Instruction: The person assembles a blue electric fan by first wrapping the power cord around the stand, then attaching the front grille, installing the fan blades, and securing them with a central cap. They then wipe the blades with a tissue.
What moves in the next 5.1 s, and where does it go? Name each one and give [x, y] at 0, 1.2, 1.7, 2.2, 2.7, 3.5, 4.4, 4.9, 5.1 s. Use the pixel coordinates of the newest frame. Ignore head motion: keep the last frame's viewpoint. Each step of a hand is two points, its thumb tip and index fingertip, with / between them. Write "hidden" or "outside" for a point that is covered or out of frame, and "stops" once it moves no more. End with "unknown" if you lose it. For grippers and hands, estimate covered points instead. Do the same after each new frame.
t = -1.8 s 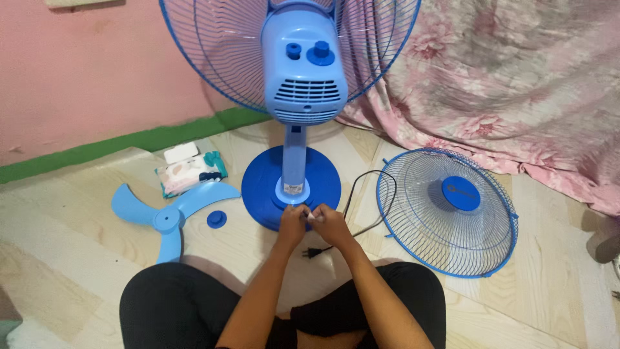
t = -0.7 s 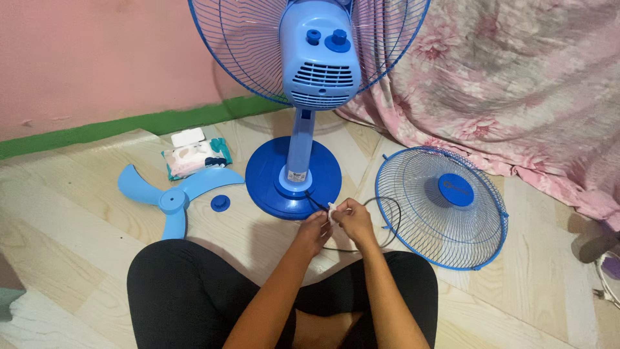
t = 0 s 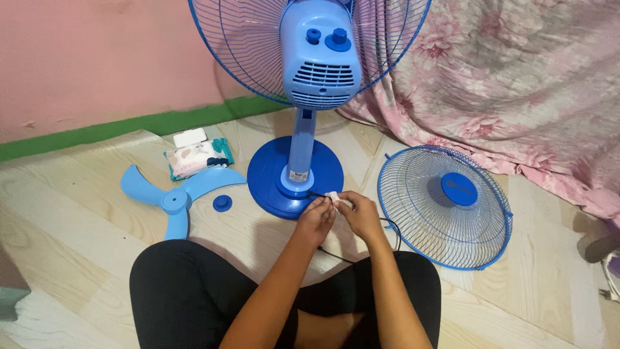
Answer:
black power cord with plug: [395, 227] [342, 204] [339, 241] [338, 206] [336, 211] [331, 208] [328, 215] [332, 147] [332, 147]
crumpled white wipe: [332, 198] [338, 184] [323, 177] [338, 184] [329, 178] [342, 167] [333, 151] [354, 151] [355, 148]
left hand: [326, 200]/[327, 195] [304, 179]/[308, 179] [314, 181]/[313, 180] [297, 176]/[298, 175] [321, 181]/[315, 177] [302, 168]/[303, 167] [321, 157]/[319, 155] [297, 149]/[294, 147] [307, 154]/[309, 141]
right hand: [337, 204]/[338, 197] [340, 188]/[342, 183] [325, 180]/[328, 177] [339, 184]/[340, 183] [330, 181]/[332, 177] [342, 171]/[343, 168] [337, 159]/[337, 150] [357, 159]/[359, 150] [358, 156]/[359, 148]

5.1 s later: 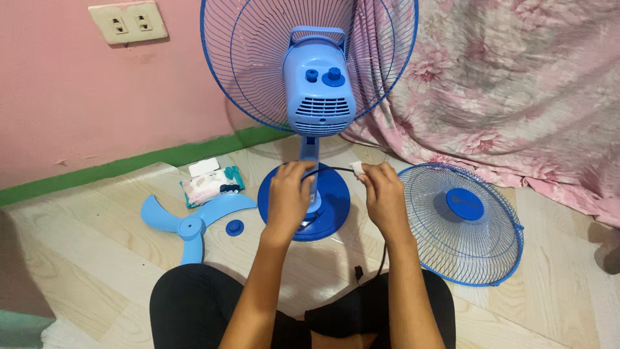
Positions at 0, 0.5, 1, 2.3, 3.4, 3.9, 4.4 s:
black power cord with plug: [335, 169] [341, 182] [331, 173] [334, 180] [333, 180] [334, 188] [332, 182]
crumpled white wipe: [357, 169] [331, 172] [351, 172] [353, 173] [361, 174] [348, 177] [345, 176]
left hand: [312, 177]/[313, 165] [332, 181]/[329, 179] [316, 178]/[314, 175] [329, 190]/[325, 178] [321, 189]/[314, 185] [337, 193]/[330, 193] [326, 185]/[323, 183]
right hand: [361, 176]/[361, 168] [339, 183]/[338, 172] [354, 181]/[355, 172] [359, 182]/[358, 173] [366, 184]/[365, 174] [355, 185]/[353, 176] [351, 186]/[349, 176]

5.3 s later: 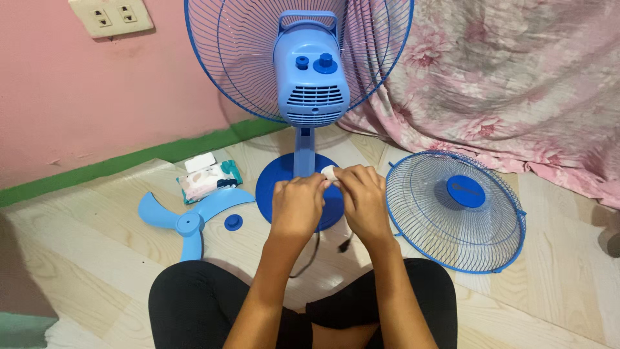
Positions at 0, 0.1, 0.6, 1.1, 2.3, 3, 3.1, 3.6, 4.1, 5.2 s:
black power cord with plug: [324, 182] [324, 180] [325, 175] [320, 172] [320, 167] [323, 167] [324, 166] [313, 159] [262, 206] [258, 207]
crumpled white wipe: [328, 173] [329, 171] [344, 171] [353, 170] [355, 167] [340, 164] [346, 163] [366, 162] [347, 163] [376, 158]
left hand: [329, 180]/[324, 183] [328, 179]/[326, 184] [308, 176]/[312, 180] [295, 178]/[294, 173] [300, 171]/[305, 167] [316, 169]/[317, 170] [310, 166]/[312, 170] [288, 161]/[290, 163] [327, 174]/[329, 166] [307, 155]/[310, 149]
right hand: [337, 183]/[333, 173] [336, 181]/[334, 170] [350, 181]/[348, 171] [358, 179]/[355, 170] [359, 175]/[357, 166] [348, 173]/[345, 166] [352, 172]/[350, 162] [373, 170]/[370, 161] [358, 172]/[352, 163] [381, 163]/[371, 161]

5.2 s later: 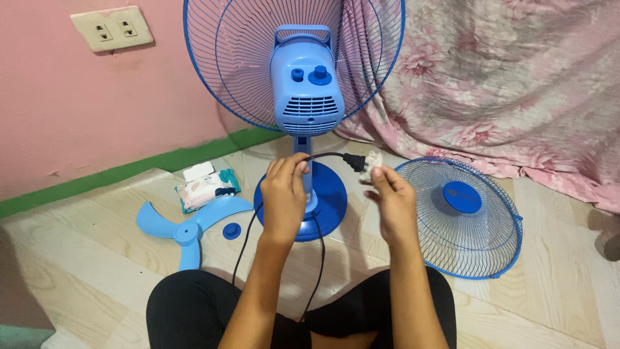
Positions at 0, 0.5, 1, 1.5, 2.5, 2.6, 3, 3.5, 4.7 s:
black power cord with plug: [254, 215] [258, 230] [265, 236] [262, 232] [284, 256] [285, 258] [287, 261] [287, 263] [314, 246]
crumpled white wipe: [371, 165] [353, 182] [368, 176] [347, 227] [359, 210] [360, 210] [356, 231] stops
left hand: [302, 163]/[306, 157] [297, 167]/[298, 158] [324, 178]/[327, 170] [317, 169]/[319, 161] [343, 203]/[344, 200] [345, 206]/[346, 204] [350, 222]/[351, 219] [350, 222]/[352, 218] [373, 100]/[374, 90]
right hand: [376, 169]/[367, 168] [364, 180]/[352, 177] [382, 161]/[374, 165] [347, 222]/[350, 228] [359, 207]/[360, 212] [359, 210]/[359, 217] [361, 226]/[358, 226] [361, 229]/[367, 229] [329, 184]/[321, 172]

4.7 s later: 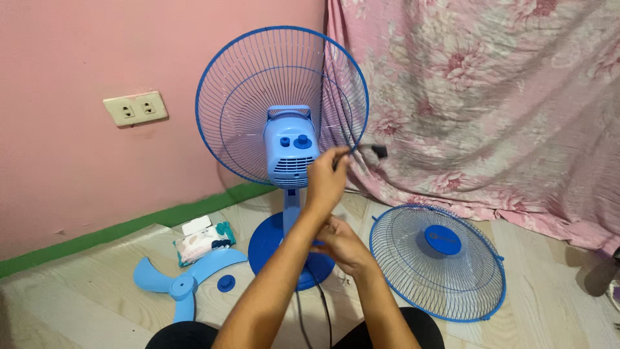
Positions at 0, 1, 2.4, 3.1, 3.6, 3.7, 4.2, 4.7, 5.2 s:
black power cord with plug: [298, 291] [325, 133] [280, 126] [295, 128] [294, 129] [294, 128] [301, 137] stops
left hand: [346, 156]/[346, 147] [239, 113]/[233, 110] [274, 134]/[272, 129] [265, 152]/[263, 147] [267, 175]/[262, 162] [268, 178]/[267, 169] [288, 204]/[286, 197] [293, 205]/[289, 196] [300, 203]/[293, 196]
right hand: [311, 230]/[305, 219] [340, 138]/[336, 131] [290, 126]/[287, 121] [326, 145]/[323, 136] [336, 163]/[337, 157] [329, 179]/[332, 178] [285, 213]/[301, 198] [290, 214]/[296, 197] [293, 210]/[299, 197]

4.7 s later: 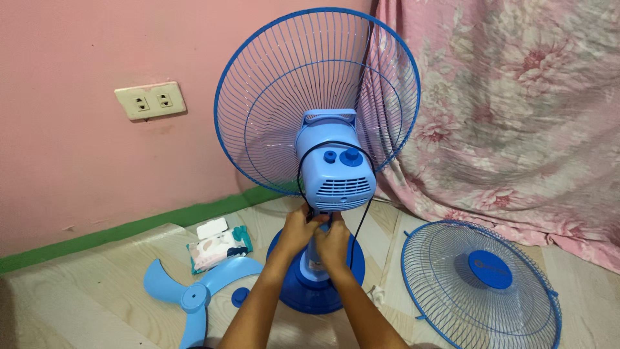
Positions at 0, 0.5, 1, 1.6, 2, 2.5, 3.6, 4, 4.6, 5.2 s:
left hand: [325, 217]/[320, 206] [332, 214]/[324, 206] [343, 216]/[328, 210] [333, 225]/[325, 199] [336, 223]/[324, 198] [340, 221]/[324, 201] [327, 232]/[316, 210] [330, 227]/[323, 210] [337, 225]/[319, 218] [335, 239]/[315, 221]
right hand: [320, 227]/[328, 208] [324, 221]/[331, 207] [335, 227]/[340, 213] [326, 225]/[344, 206] [329, 226]/[341, 207] [335, 227]/[341, 202] [325, 229]/[346, 209] [328, 227]/[344, 217] [336, 222]/[343, 211] [329, 233]/[331, 221]

